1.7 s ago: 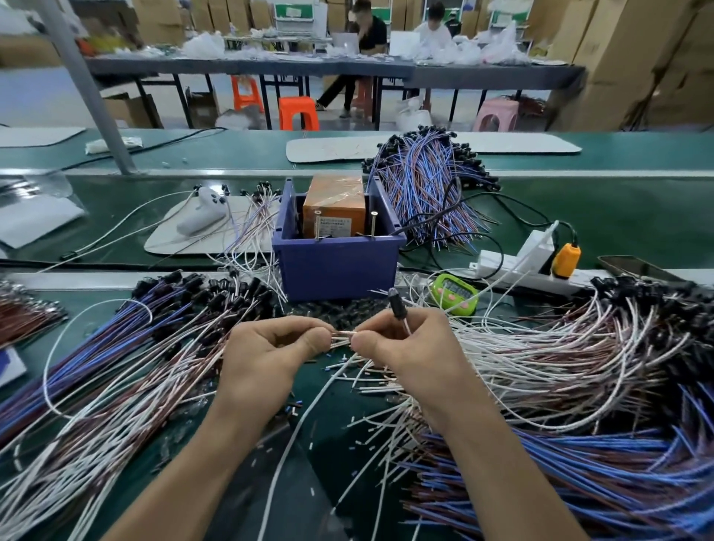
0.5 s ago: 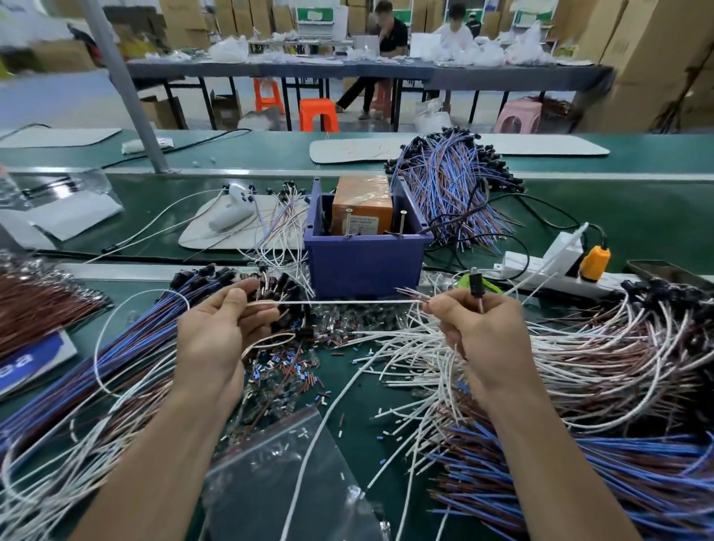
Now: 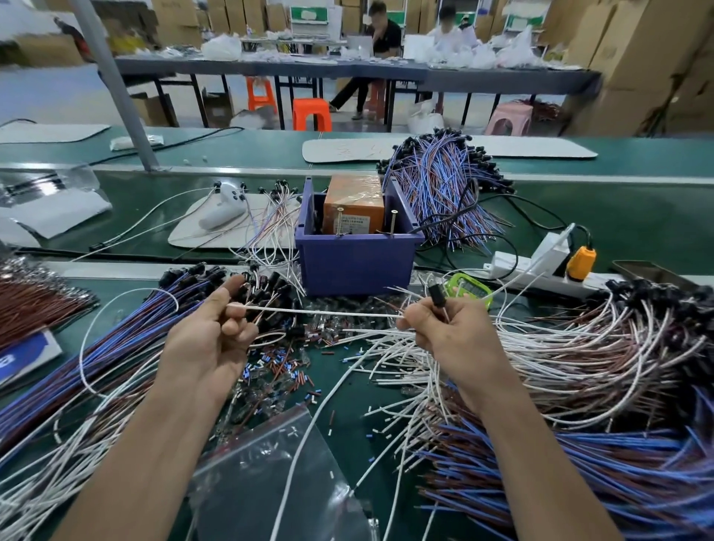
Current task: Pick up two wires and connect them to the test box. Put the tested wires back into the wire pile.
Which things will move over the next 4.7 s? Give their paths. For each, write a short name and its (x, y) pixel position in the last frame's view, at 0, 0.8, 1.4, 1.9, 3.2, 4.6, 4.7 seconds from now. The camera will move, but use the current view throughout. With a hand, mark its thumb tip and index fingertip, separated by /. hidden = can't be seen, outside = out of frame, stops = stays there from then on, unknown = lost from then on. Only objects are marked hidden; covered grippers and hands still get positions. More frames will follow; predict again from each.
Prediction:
white and brown wire pair with black indicator lamp: (348, 315) (351, 303) (375, 273) (385, 286) (382, 286) (527, 324) (544, 328)
left hand: (226, 290)/(246, 282) (290, 287)/(303, 281) (289, 267)/(284, 316) (311, 252)/(322, 273) (328, 254)/(341, 265) (442, 296)/(456, 302) (442, 295)/(456, 298)
right hand: (402, 302)/(395, 314) (416, 299)/(412, 320) (428, 264)/(412, 276) (423, 232)/(425, 245) (426, 230)/(418, 242) (627, 272)/(607, 331) (651, 278)/(658, 334)

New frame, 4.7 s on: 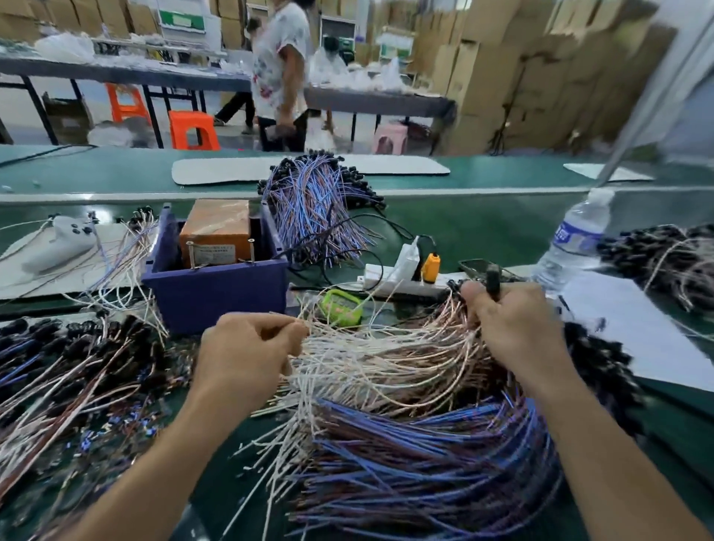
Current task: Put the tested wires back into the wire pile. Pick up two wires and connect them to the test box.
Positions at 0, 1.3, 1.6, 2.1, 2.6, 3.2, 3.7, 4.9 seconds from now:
white and brown wire pair with black indicator lamp: (390, 334) (418, 342) hidden hidden hidden hidden hidden hidden
white and brown wire pair with black indicator lamp: hidden hidden hidden hidden (85, 368) (148, 288) (219, 360) (205, 346)
left hand: (302, 318)/(312, 320) (424, 348)/(418, 336) (352, 311)/(339, 313) (135, 339)/(144, 331) (73, 370)/(79, 358) (101, 327)/(113, 323) (181, 365)/(194, 370) (85, 356)/(98, 349)
right hand: (462, 280)/(473, 323) (445, 312)/(426, 310) (420, 317)/(414, 320) (165, 358)/(150, 362) (126, 360)/(96, 377) (227, 276)/(219, 263) (314, 281)/(296, 317) (266, 359)/(265, 364)

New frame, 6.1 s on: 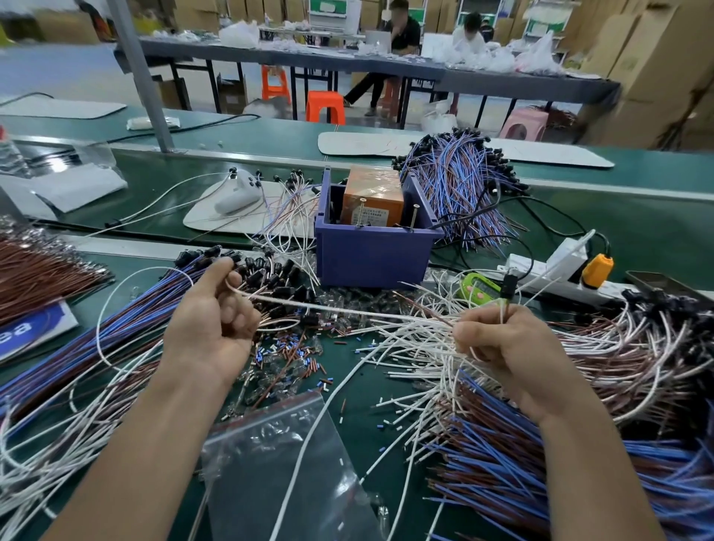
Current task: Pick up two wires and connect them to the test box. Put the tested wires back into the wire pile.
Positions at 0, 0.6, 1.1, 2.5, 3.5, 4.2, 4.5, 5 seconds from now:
white and brown wire pair with black indicator lamp: (368, 315) (378, 320) (386, 313) (406, 265) (410, 262) (409, 286) (434, 320) (620, 349)
left hand: (231, 258)/(234, 281) (220, 253)/(237, 286) (301, 281)/(309, 277) (350, 244)/(349, 246) (347, 238)/(349, 234) (341, 244)/(342, 241) (363, 260)/(353, 274) (600, 364)/(599, 381)
right hand: (447, 338)/(453, 339) (441, 342)/(452, 346) (438, 333)/(441, 341) (428, 271)/(428, 284) (435, 263)/(433, 276) (433, 292)/(441, 309) (506, 321)/(514, 337) (618, 288)/(609, 310)

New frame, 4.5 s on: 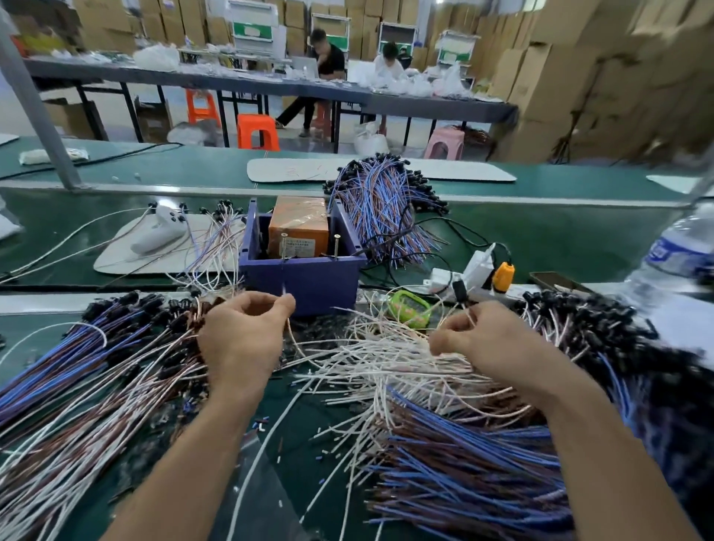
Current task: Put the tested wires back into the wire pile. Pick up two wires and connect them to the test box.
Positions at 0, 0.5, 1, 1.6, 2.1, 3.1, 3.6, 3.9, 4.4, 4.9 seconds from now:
white and brown wire pair with black indicator lamp: (363, 344) (515, 349) (514, 351) hidden hidden hidden hidden hidden hidden hidden
left hand: (291, 292)/(282, 308) (501, 365)/(503, 380) (486, 358)/(485, 360) (513, 408)/(500, 330) (494, 391)/(482, 311) (522, 404)/(489, 342) (520, 396)/(485, 337) (502, 398)/(463, 338) (408, 325)/(415, 326) (173, 307)/(172, 320)
right hand: (425, 337)/(434, 350) (509, 297)/(503, 318) (565, 312)/(566, 290) (540, 321)/(495, 330) (552, 304)/(536, 308) (525, 326)/(524, 331) (528, 325)/(523, 325) (514, 323)/(511, 318) (437, 331)/(408, 328) (240, 346)/(203, 344)

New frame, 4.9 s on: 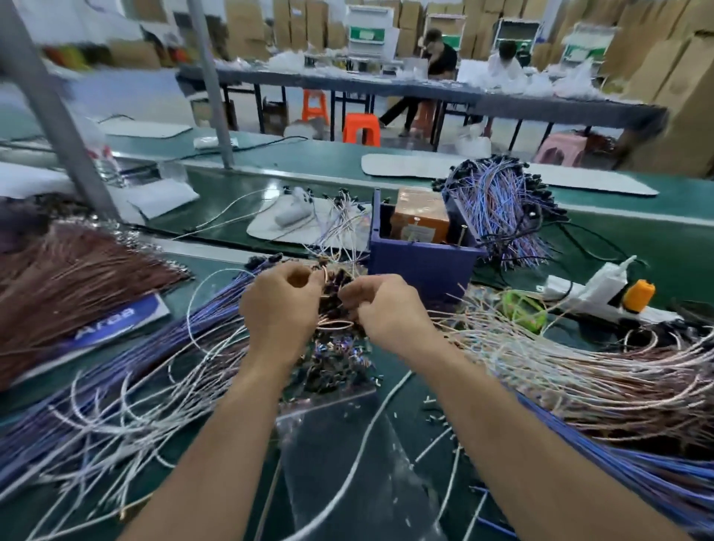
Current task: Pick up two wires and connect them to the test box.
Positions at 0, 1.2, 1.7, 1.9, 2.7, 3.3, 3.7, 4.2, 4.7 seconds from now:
white and brown wire pair with black indicator lamp: hidden (404, 315) (407, 333) (392, 329) (431, 303) (415, 303) (398, 342) (438, 305) (444, 290)
left hand: (321, 267)/(317, 278) (384, 320)/(391, 309) (383, 322)/(388, 315) (387, 323)/(393, 307) (362, 321)/(361, 316) (411, 340)/(403, 348) (380, 314)/(383, 317) (423, 350)/(438, 325) (418, 326)/(416, 308)
right hand: (366, 310)/(339, 302) (465, 281)/(452, 278) (421, 313)/(414, 306) (393, 332)/(392, 335) (507, 292)/(500, 299) (422, 304)/(417, 321) (427, 308)/(420, 327) (446, 307)/(438, 308) (466, 301)/(455, 304)

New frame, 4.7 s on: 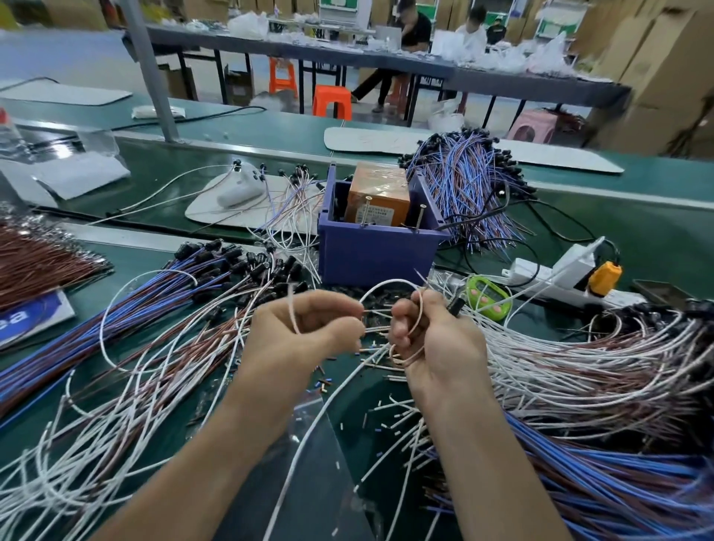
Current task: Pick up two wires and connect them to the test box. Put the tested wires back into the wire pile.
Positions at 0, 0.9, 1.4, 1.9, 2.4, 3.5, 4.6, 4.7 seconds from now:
white and brown wire pair with black indicator lamp: (396, 282) (392, 310) (365, 318) (357, 347) (401, 272) (394, 285) (336, 295) (335, 300)
left hand: (362, 328)/(361, 305) (378, 298)/(386, 292) (324, 274)/(335, 270) (347, 282)/(354, 278) (338, 233)/(345, 238) (327, 229)/(337, 234) (269, 228)/(273, 226) (265, 229)/(267, 229)
right hand: (424, 292)/(411, 297) (379, 282)/(381, 296) (402, 273)/(411, 269) (348, 309)/(341, 313) (455, 169)/(454, 181) (440, 221)/(442, 231) (373, 330)/(382, 337) (381, 343)/(379, 340)

